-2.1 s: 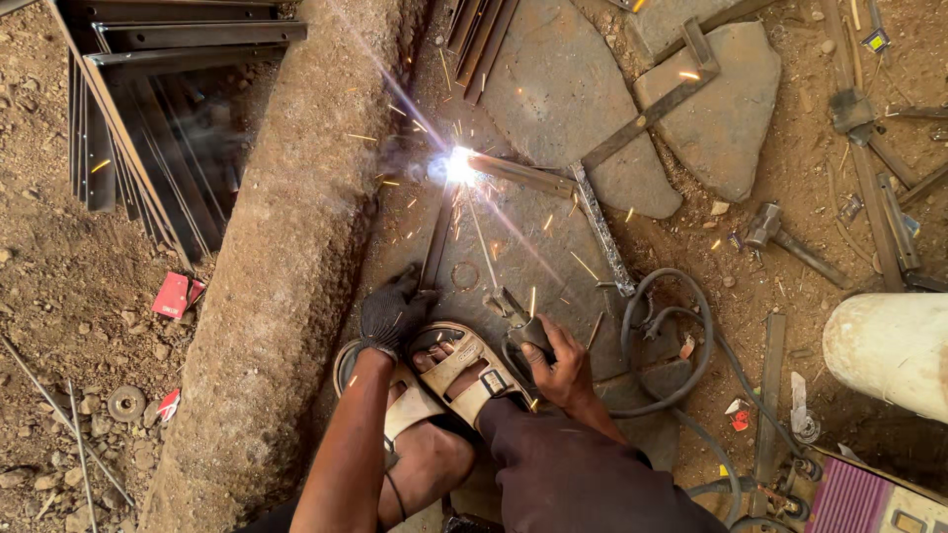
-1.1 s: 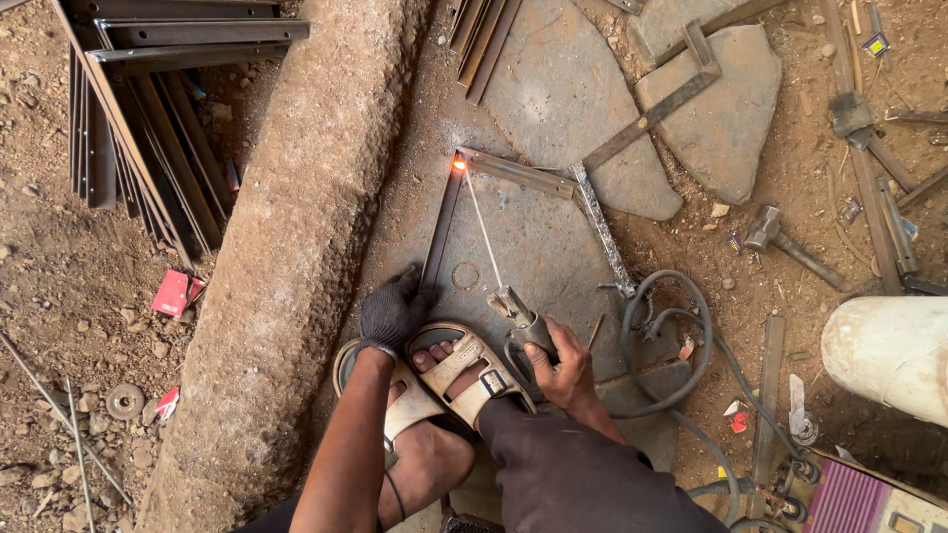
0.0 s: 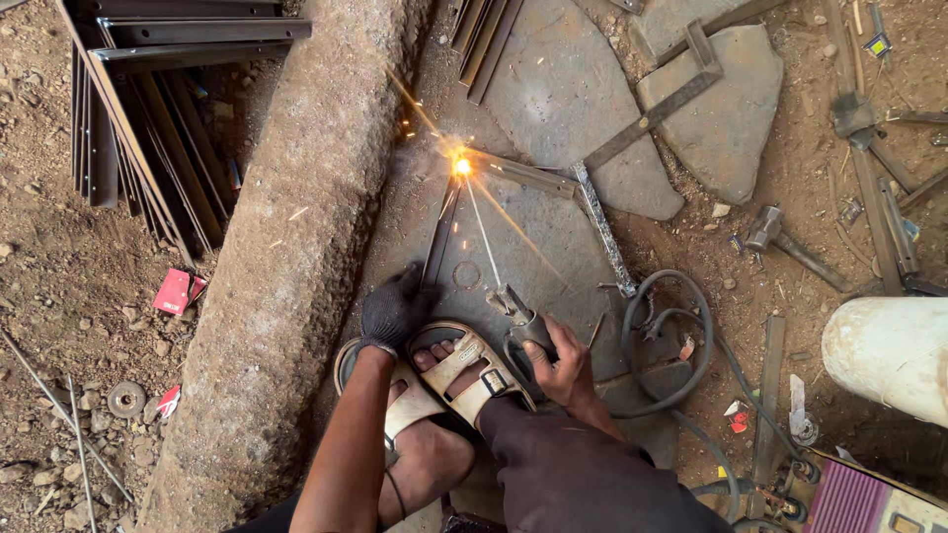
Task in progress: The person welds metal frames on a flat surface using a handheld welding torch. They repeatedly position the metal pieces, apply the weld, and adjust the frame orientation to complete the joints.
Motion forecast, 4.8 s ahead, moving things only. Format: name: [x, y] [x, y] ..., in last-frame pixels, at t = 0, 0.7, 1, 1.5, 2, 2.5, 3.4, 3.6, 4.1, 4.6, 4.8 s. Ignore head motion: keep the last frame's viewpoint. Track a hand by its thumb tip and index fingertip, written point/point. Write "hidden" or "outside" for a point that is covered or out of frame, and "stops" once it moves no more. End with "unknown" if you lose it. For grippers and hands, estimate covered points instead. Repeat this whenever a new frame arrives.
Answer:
L-shaped angle iron bracket: [461, 170] [456, 158] [458, 158] [558, 163] [616, 183] [609, 186] [611, 184] [604, 187] stops
welding electrode holder with rod: [521, 318] [582, 314] [617, 329] [649, 331] [650, 337] [654, 326] [678, 334] [673, 340] [664, 329] stops
left hand: [438, 290]/[424, 270] [429, 270]/[408, 252] [443, 260]/[398, 238] [498, 263]/[498, 272] [544, 268]/[540, 278] [540, 272]/[535, 279] [540, 274]/[535, 277] [539, 272]/[535, 281] [544, 273]/[538, 283] stops
right hand: [529, 343]/[542, 314] [580, 337]/[594, 311] [615, 357]/[622, 334] [647, 366]/[650, 345] [649, 364]/[662, 340] [654, 356]/[663, 333] [674, 364]/[667, 351] [675, 364]/[675, 351] [664, 351]/[661, 336] [668, 352]/[664, 342] [665, 353]/[668, 336]

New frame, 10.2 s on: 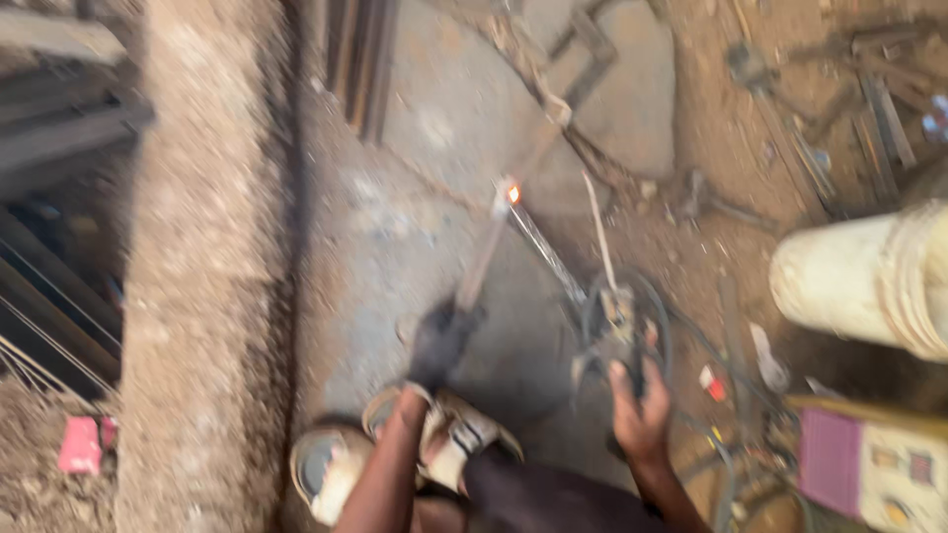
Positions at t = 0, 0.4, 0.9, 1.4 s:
L-shaped angle iron bracket: [507, 197] [395, 16] outside outside
welding electrode holder with rod: [622, 326] [615, 318] [601, 320] [587, 282]
left hand: [481, 307]/[470, 294] [423, 166]/[387, 166] [406, 110]/[362, 78] [313, 253]/[272, 236]
right hand: [619, 366]/[616, 351] [614, 347]/[614, 332] [597, 344]/[598, 332] [583, 299]/[607, 282]

